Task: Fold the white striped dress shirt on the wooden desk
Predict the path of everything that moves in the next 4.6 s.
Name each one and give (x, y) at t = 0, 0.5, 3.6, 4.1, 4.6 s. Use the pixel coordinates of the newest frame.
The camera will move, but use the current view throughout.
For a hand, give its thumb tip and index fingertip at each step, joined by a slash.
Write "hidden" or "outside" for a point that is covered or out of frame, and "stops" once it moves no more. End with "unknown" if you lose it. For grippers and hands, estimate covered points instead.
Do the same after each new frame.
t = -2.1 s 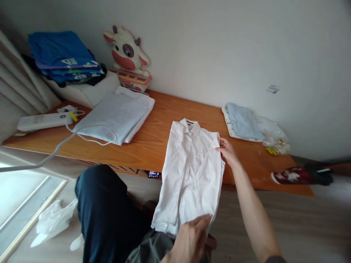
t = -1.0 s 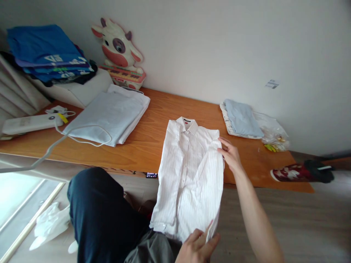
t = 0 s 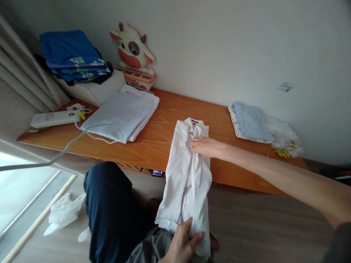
left hand: (205, 232)/(200, 230) (189, 237)/(185, 223) (205, 187)/(205, 188) unknown
right hand: (199, 151)/(196, 155) (205, 137)/(202, 137) (200, 129)/(201, 130) (199, 129)/(200, 128) (199, 128)/(202, 122)

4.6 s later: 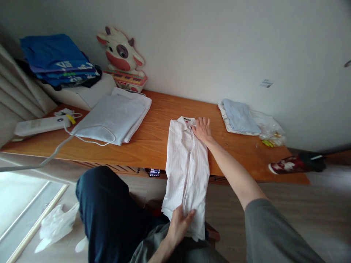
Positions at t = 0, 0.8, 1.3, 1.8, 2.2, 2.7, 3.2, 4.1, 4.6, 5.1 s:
white striped dress shirt: (187, 175) (186, 173) (187, 176) (187, 179) (185, 179) (185, 177) (186, 179) (192, 157) (189, 142) (189, 143)
right hand: (192, 125)/(195, 120) (208, 142)/(212, 132) (201, 206)/(200, 205) (200, 219)/(197, 218) (202, 222)/(197, 221) (198, 229)/(197, 212) (208, 228)/(202, 218) (212, 159)/(211, 157) (200, 125)/(202, 127) (199, 125)/(202, 127)

